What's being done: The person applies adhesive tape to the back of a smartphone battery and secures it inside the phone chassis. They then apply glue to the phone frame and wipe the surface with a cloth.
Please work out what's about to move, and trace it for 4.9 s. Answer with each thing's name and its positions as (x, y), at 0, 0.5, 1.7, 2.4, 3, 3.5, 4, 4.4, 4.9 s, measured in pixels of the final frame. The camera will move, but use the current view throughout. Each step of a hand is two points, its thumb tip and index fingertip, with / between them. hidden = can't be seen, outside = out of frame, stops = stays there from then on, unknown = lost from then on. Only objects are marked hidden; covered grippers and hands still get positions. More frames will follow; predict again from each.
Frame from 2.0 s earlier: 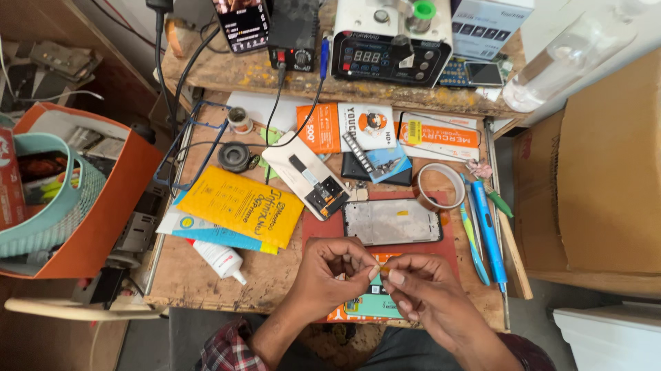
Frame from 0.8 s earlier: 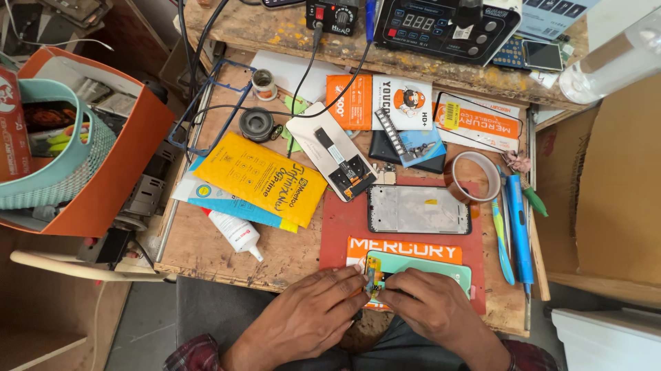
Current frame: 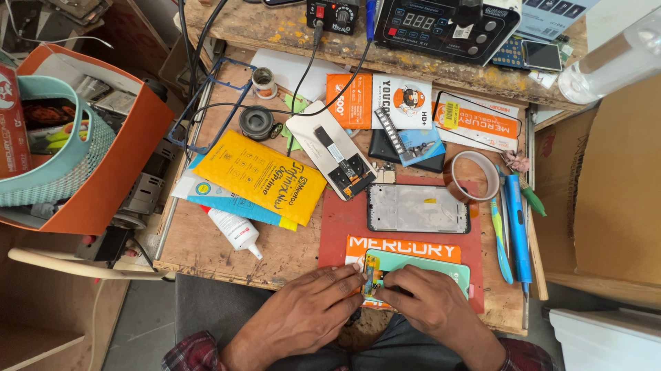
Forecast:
left hand: (344, 320)/(357, 296) (342, 321)/(357, 296) (344, 316)/(361, 288) (342, 315)/(361, 289) (337, 318)/(361, 285) (340, 321)/(365, 291) (344, 323)/(376, 292) (347, 325)/(373, 294) (346, 322)/(371, 292)
right hand: (391, 300)/(381, 291) (387, 299)/(381, 291) (383, 310)/(375, 292) (389, 319)/(386, 300) (393, 318)/(394, 292) (392, 311)/(401, 285) (414, 295)/(416, 266) (449, 214)/(451, 208) (446, 221)/(452, 207)

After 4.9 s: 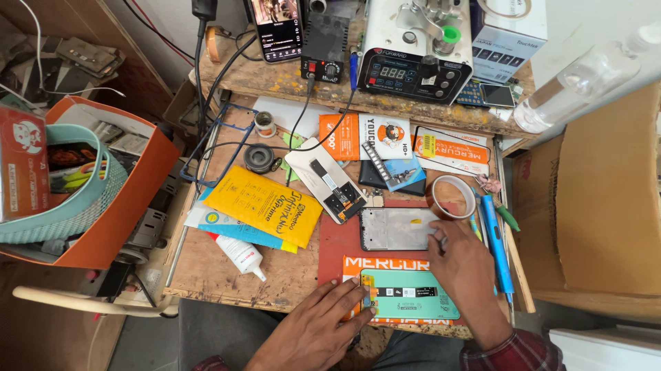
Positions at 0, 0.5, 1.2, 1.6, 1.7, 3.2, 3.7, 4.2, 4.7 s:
left hand: (346, 341)/(368, 309) (349, 340)/(362, 310) (347, 339)/(362, 312) (346, 337)/(359, 312) (346, 334)/(359, 313) (350, 345)/(365, 326) (342, 349)/(359, 324) (336, 337)/(352, 312) (337, 335)/(350, 314)
right hand: (431, 240)/(435, 227) (430, 239)/(433, 236) (432, 232)/(433, 229) (439, 233)/(437, 224) (442, 237)/(447, 228) (439, 241)/(438, 236) (436, 236)/(442, 240) (438, 229)/(441, 229) (440, 237)/(446, 236)

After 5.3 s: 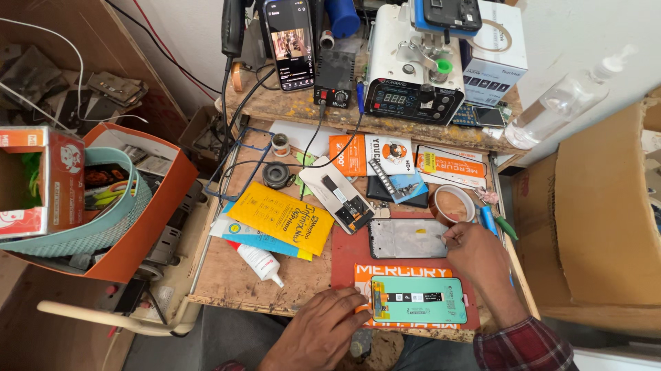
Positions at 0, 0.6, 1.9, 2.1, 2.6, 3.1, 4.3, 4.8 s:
left hand: (353, 336)/(366, 313) (351, 332)/(365, 311) (389, 367)/(381, 360) (390, 360)/(384, 353) (387, 318)/(385, 278) (384, 322)/(386, 283) stops
right hand: (449, 242)/(448, 239) (442, 242)/(452, 239) outside/(391, 359) (401, 367)/(395, 356) (421, 329)/(419, 319) (406, 325)/(403, 315) (404, 330)/(403, 322) (404, 324)/(401, 322)

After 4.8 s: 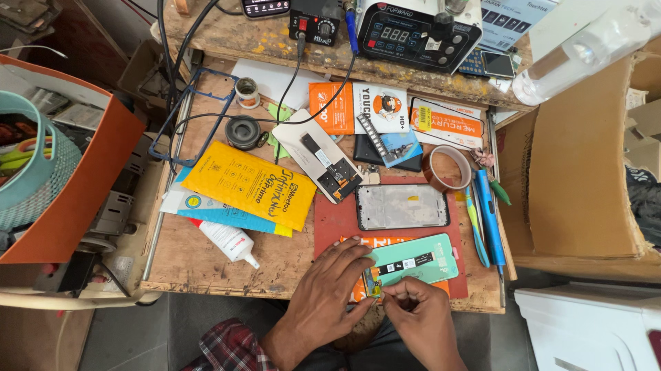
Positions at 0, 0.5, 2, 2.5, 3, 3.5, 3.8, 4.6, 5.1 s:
left hand: (369, 301)/(369, 262) (369, 302)/(369, 261) (370, 301)/(369, 261) (370, 301)/(368, 261) (370, 301)/(369, 260) (368, 303)/(369, 262) (368, 302)/(369, 261) (371, 308)/(374, 285) (363, 311)/(373, 290)
right hand: (386, 297)/(384, 296) (386, 301)/(385, 299) (391, 296)/(390, 295) (392, 296)/(391, 295) (387, 294)/(392, 292) (386, 297)/(390, 288) (384, 302)/(391, 289) (401, 289)/(399, 283) (383, 298)/(386, 288)

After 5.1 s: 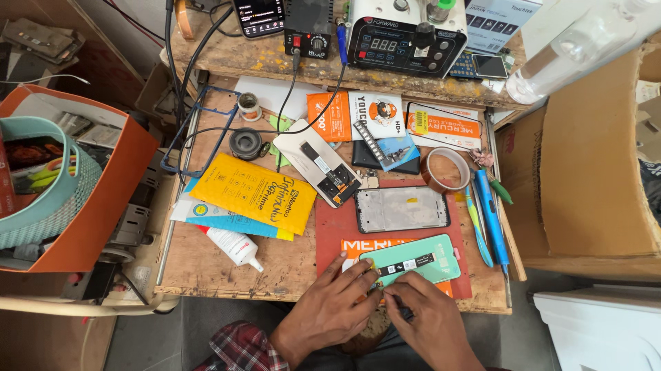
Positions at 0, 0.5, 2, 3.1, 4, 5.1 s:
mint-green backed phone display panel: (410, 265) (412, 264) (413, 264) (413, 264) (415, 264) (429, 279)
left hand: (368, 313)/(377, 292) (365, 316)/(373, 295) (363, 300)/(367, 272) (364, 305)/(374, 274) (364, 304)/(364, 273) (379, 303)/(384, 243)
right hand: (388, 300)/(390, 290) (389, 299)/(393, 289) (391, 268)/(390, 268) (396, 266)/(393, 260) (410, 293)/(383, 268) (463, 248)/(464, 236)

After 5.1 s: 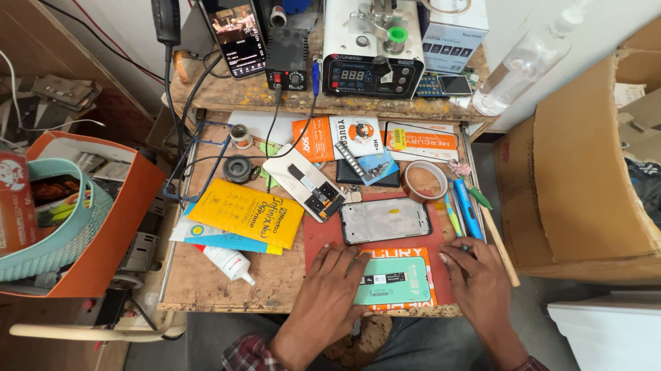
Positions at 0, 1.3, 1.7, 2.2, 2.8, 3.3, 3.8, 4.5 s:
mint-green backed phone display panel: (386, 280) (383, 285) (383, 289) (312, 230) (284, 192) (292, 188) stops
orange Mercury packaging card: (384, 276) (381, 279) (383, 280) (309, 225) (275, 188) (280, 183) stops
grey phone chassis with black rim: (385, 220) (385, 220) (385, 220) (385, 220) (385, 220) (377, 222) (368, 239) (352, 268)
left hand: (364, 313)/(364, 255) (376, 317)/(359, 257) (376, 295)/(359, 271) (308, 241)/(304, 218) (290, 209)/(261, 177) (304, 248)/(297, 213) (353, 330)/(363, 222) (313, 278)/(374, 232)
right hand: (444, 257)/(444, 245) (463, 217)/(459, 207) (477, 231)/(476, 218) (412, 252)/(411, 235) (409, 259)/(409, 242) (384, 246)/(381, 199) (373, 338)/(362, 277) (370, 322)/(368, 273)

